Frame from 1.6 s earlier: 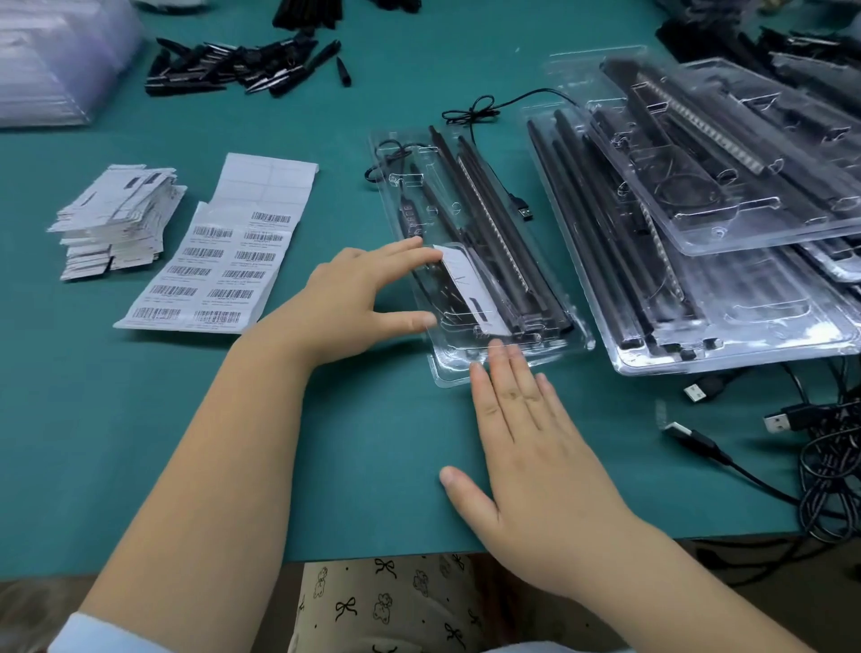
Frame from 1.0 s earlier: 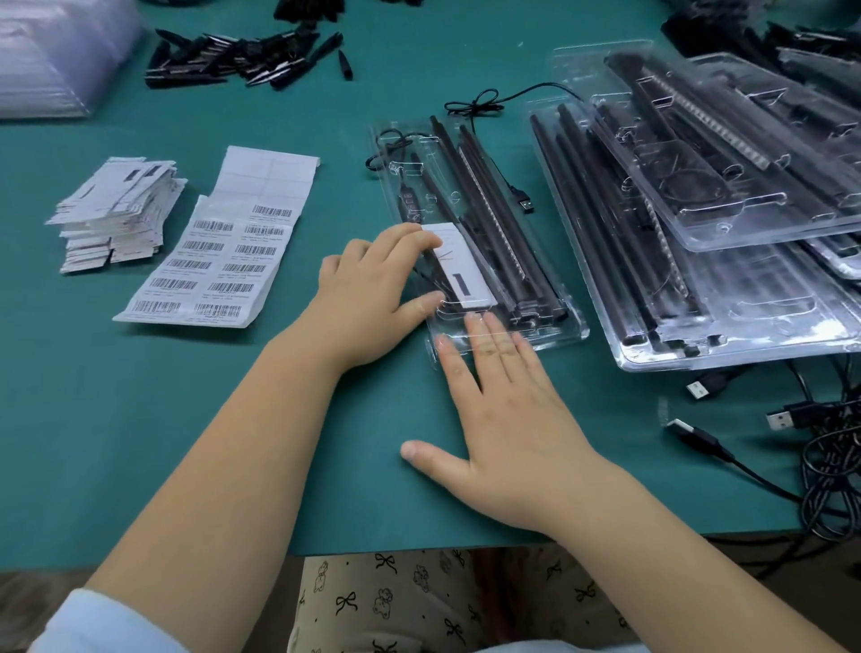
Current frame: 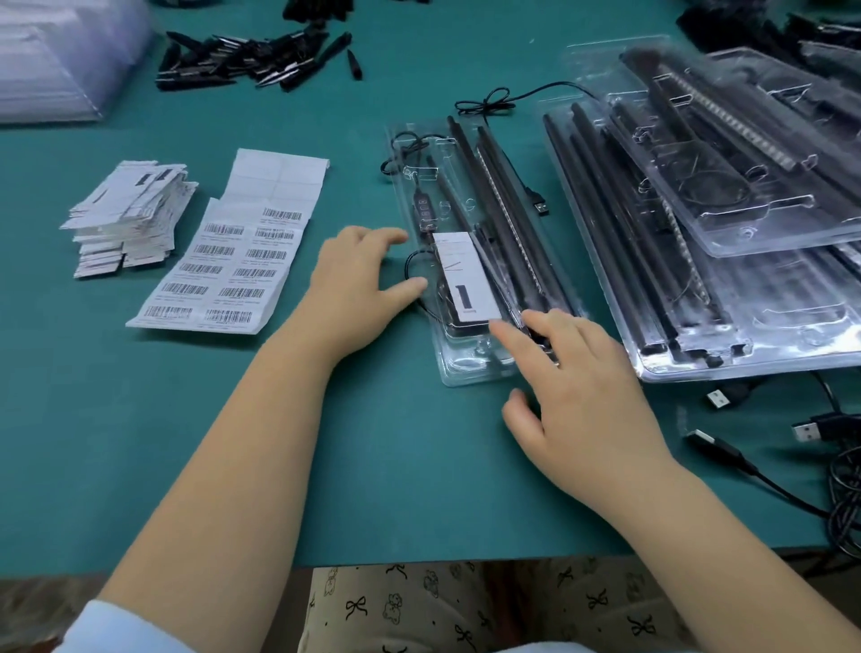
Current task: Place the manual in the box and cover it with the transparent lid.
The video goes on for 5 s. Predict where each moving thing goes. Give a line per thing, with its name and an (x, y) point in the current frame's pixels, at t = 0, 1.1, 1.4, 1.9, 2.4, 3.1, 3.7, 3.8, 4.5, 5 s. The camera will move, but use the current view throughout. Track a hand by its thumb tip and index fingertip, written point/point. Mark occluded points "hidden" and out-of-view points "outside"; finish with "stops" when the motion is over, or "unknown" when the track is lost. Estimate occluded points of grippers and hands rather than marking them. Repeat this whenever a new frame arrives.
small white folded manual: (465, 277) (471, 276) (472, 284) (473, 285) (474, 284) (476, 285) (479, 282) (480, 283) (486, 276) (474, 274)
bundled black USB cable: (436, 294) (444, 291) (445, 301) (446, 305) (455, 300) (456, 304) (459, 308) stops
left hand: (418, 277)/(411, 239) (410, 251)/(431, 225) (403, 285)/(437, 270) (432, 279)/(406, 288) (449, 294)/(430, 274) (413, 294)/(462, 262) (430, 313)/(476, 284) (430, 322)/(478, 281) (471, 359)/(490, 274) (469, 369)/(486, 278)
right hand: (525, 394)/(507, 327) (494, 355)/(511, 300) (491, 356)/(510, 304) (489, 360)/(507, 309) (487, 362)/(505, 311) (491, 378)/(501, 322) (508, 417)/(510, 371) (496, 468)/(500, 412) (452, 455)/(499, 321) (431, 443)/(468, 315)

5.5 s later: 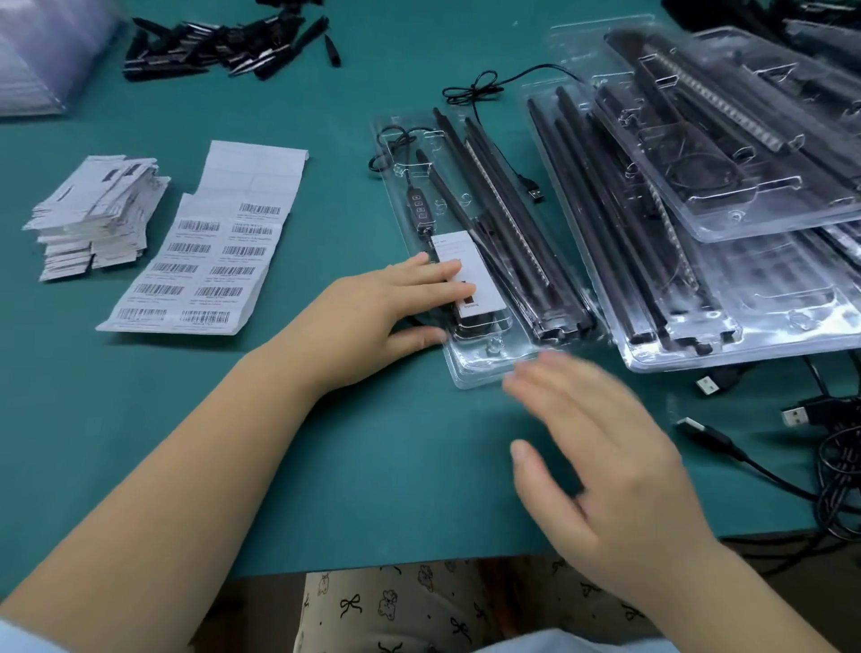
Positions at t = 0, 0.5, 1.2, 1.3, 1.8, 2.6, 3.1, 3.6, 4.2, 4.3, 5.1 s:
bundled black USB cable: (453, 314) (438, 288) (444, 289) (443, 288) (445, 289) (447, 286) (444, 288) (447, 290) (451, 297) (451, 297) (448, 311)
left hand: (445, 331)/(476, 278) (423, 317)/(405, 279) (433, 300)/(416, 270) (436, 297)/(413, 273) (450, 289)/(409, 262) (438, 273)/(410, 240) (466, 309)/(426, 285) (465, 319)/(463, 230) (466, 262)/(420, 210) (450, 256)/(443, 242) (462, 285)/(445, 292)
right hand: (512, 428)/(503, 369) (477, 378)/(507, 310) (484, 360)/(514, 309) (486, 357)/(515, 309) (482, 362)/(513, 309) (478, 365)/(509, 311) (505, 371)/(511, 334) (525, 378)/(506, 335) (532, 389)/(511, 333) (527, 393)/(511, 336) (525, 378)/(506, 341)

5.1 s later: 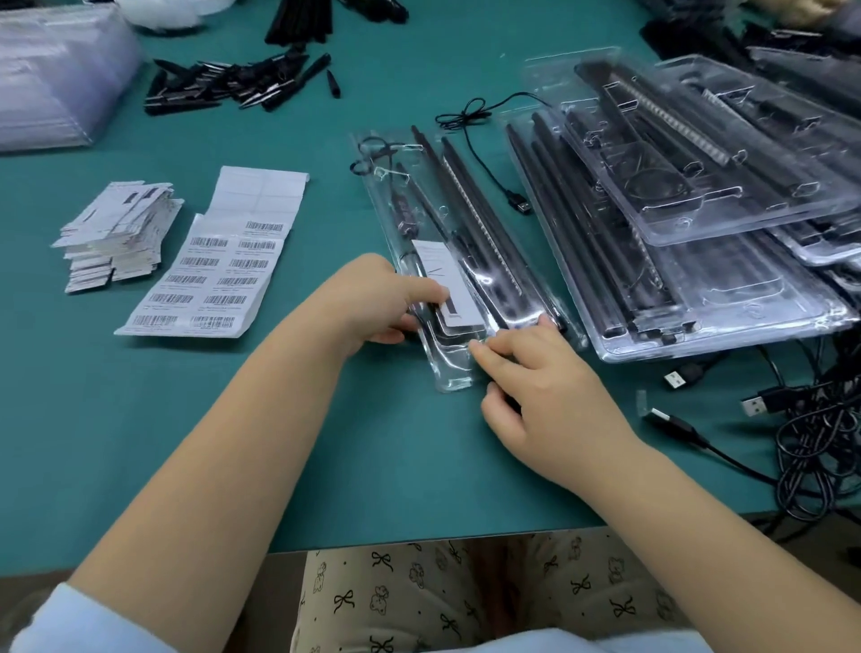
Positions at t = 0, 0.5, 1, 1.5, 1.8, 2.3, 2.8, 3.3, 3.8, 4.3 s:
clear plastic tray with black lamp: (463, 256) (446, 240) (410, 214) (425, 251) (422, 262) (431, 268) (433, 270) (434, 268) (426, 267) (421, 268)
transparent plastic lid: (463, 256) (446, 240) (410, 214) (425, 251) (422, 262) (428, 260) (430, 262) (433, 263) (425, 265) (420, 265)
small white folded manual: (447, 283) (440, 273) (398, 257) (373, 313) (377, 300) (400, 282) (405, 273) (411, 281) (407, 290) (403, 299)
bundled black USB cable: (433, 315) (435, 313) (398, 290) (339, 344) (348, 341) (367, 311) (381, 326) (381, 327) (382, 318) (377, 322)
left hand: (446, 292)/(431, 298) (461, 290)/(449, 281) (418, 270)/(408, 254) (380, 339)/(392, 326) (382, 307)/(395, 315) (354, 271)/(414, 284) (397, 303)/(404, 311) (386, 265)/(405, 282) (379, 246)/(402, 280) (377, 247)/(406, 284)
right hand: (505, 375)/(487, 342) (512, 371)/(485, 338) (502, 365)/(474, 355) (316, 425)/(350, 264) (309, 443)/(333, 262) (328, 417)/(335, 299) (325, 418)/(345, 296) (322, 416)/(363, 270) (340, 396)/(360, 277) (350, 389)/(357, 282)

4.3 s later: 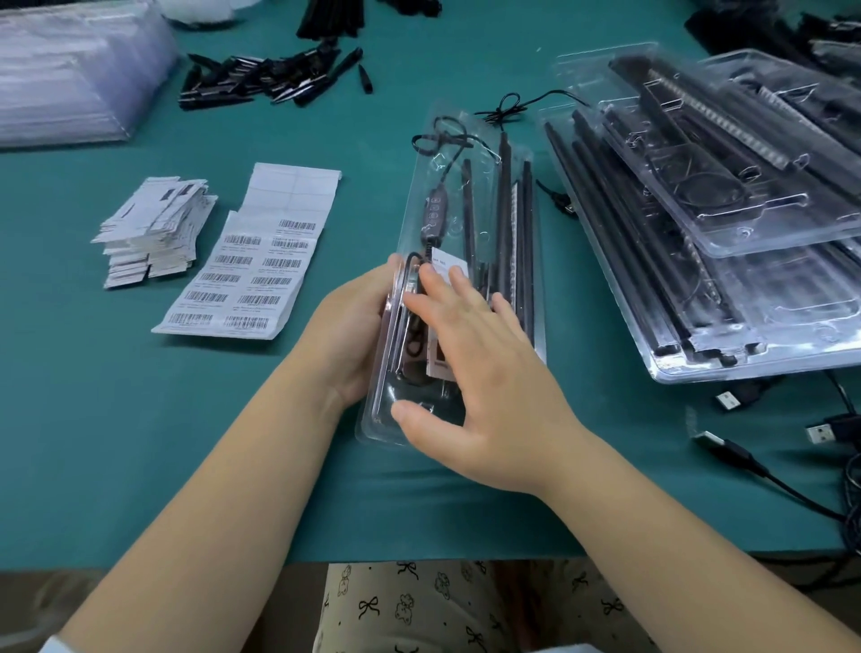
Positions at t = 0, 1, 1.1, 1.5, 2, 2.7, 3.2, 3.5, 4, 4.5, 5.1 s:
clear plastic tray with black lamp: (464, 275) (470, 289) (470, 289) (473, 286) (476, 287) (472, 287) (472, 288) (476, 290) (472, 261) (478, 266) (485, 275)
transparent plastic lid: (463, 272) (471, 279) (473, 279) (478, 276) (476, 280) (472, 284) (472, 286) (476, 290) (472, 261) (478, 266) (485, 275)
small white folded manual: (445, 307) (446, 274) (448, 271) (454, 262) (451, 277) (449, 287) (452, 314) (454, 311) (471, 277) (474, 279) (467, 296)
bundled black USB cable: (416, 330) (402, 328) (407, 339) (408, 350) (414, 348) (413, 340) (421, 334) (429, 336) (461, 310) (469, 309) (451, 323)
left hand: (418, 251)/(447, 290) (398, 256)/(441, 252) (406, 252)/(449, 254) (433, 271)/(460, 249) (406, 297)/(399, 260) (406, 288)/(416, 281) (409, 292)/(422, 287) (410, 298)/(420, 293) (423, 279)/(439, 276) (426, 277)/(441, 282) (444, 272)/(465, 295)
right hand: (390, 400)/(397, 288) (384, 416)/(382, 311) (387, 411)/(385, 310) (391, 403)/(392, 305) (371, 419)/(389, 293) (353, 429)/(406, 287) (397, 367)/(410, 292) (410, 513)/(398, 518) (500, 338)/(497, 369) (493, 345)/(514, 383) (475, 358)/(482, 395)

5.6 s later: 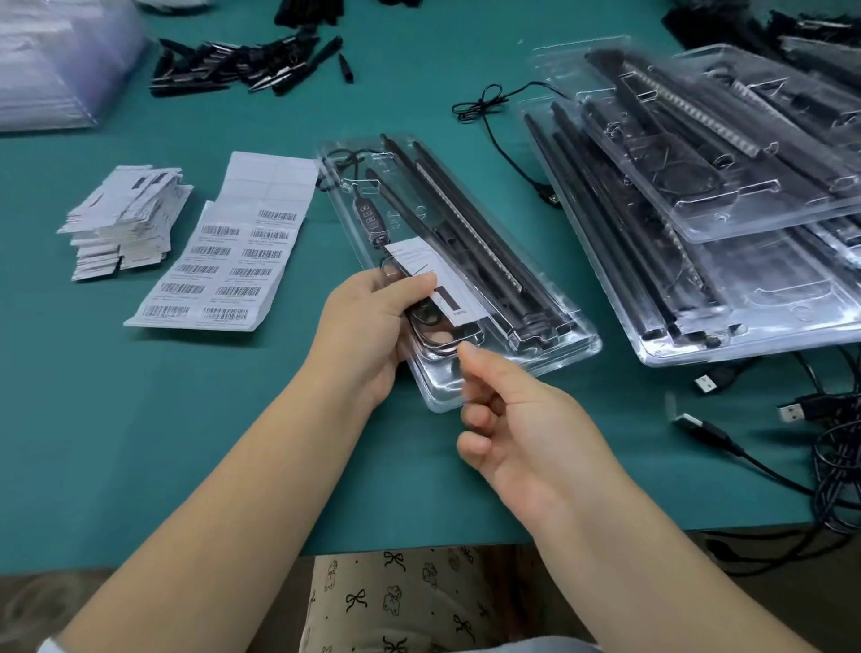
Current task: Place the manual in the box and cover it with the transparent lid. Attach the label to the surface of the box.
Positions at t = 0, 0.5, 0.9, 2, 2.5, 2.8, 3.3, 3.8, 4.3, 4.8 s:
clear plastic tray with black lamp: (451, 261) (448, 250) (449, 244) (422, 308) (424, 309) (422, 311) (422, 304) (441, 333) (468, 373) (465, 366)
transparent plastic lid: (451, 261) (449, 250) (448, 245) (422, 308) (423, 306) (422, 306) (422, 296) (440, 330) (468, 373) (465, 365)
small white folded manual: (436, 280) (440, 273) (441, 271) (407, 343) (405, 349) (409, 349) (413, 346) (451, 380) (480, 446) (475, 435)
bundled black USB cable: (430, 318) (436, 308) (442, 315) (382, 366) (369, 370) (387, 376) (371, 374) (400, 463) stops
left hand: (436, 282)/(441, 281) (438, 273)/(444, 272) (443, 274)/(439, 271) (412, 335)/(404, 328) (323, 330)/(341, 307) (389, 402)/(381, 337) (384, 402)/(348, 293) (377, 395)/(397, 343) (356, 201)/(345, 218) (372, 205)/(330, 199)
right hand: (446, 352)/(459, 370) (461, 343)/(484, 357) (463, 357)/(484, 369) (387, 498)/(422, 322) (396, 486)/(432, 326) (383, 475)/(421, 340) (402, 467)/(431, 334) (453, 516)/(472, 368) (522, 519)/(504, 427) (506, 504)/(492, 422)

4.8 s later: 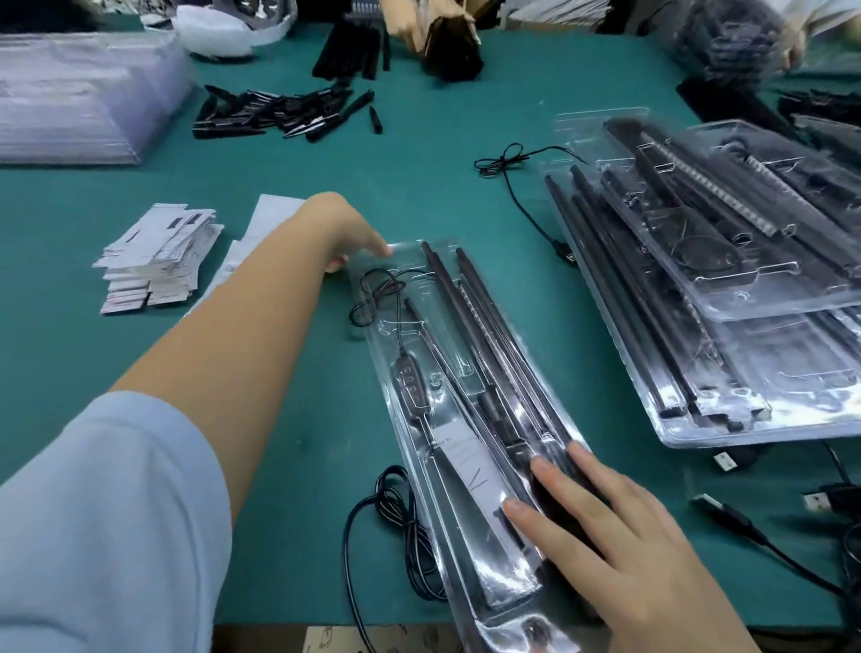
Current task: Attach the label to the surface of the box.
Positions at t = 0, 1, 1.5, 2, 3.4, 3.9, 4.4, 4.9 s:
clear plastic tray with black lamp: (478, 424) (463, 365) (442, 349) stops
transparent plastic lid: (478, 424) (467, 366) (494, 335) (534, 290) stops
small white folded manual: (487, 505) (449, 419) (420, 375) stops
bundled black USB cable: (408, 528) (408, 528) (408, 528) (408, 528) (350, 435) (384, 304) (368, 281) (446, 330)
left hand: (393, 256)/(353, 248) (378, 195)/(364, 214) unknown
right hand: (517, 586)/(505, 493) (435, 539)/(469, 414) unknown

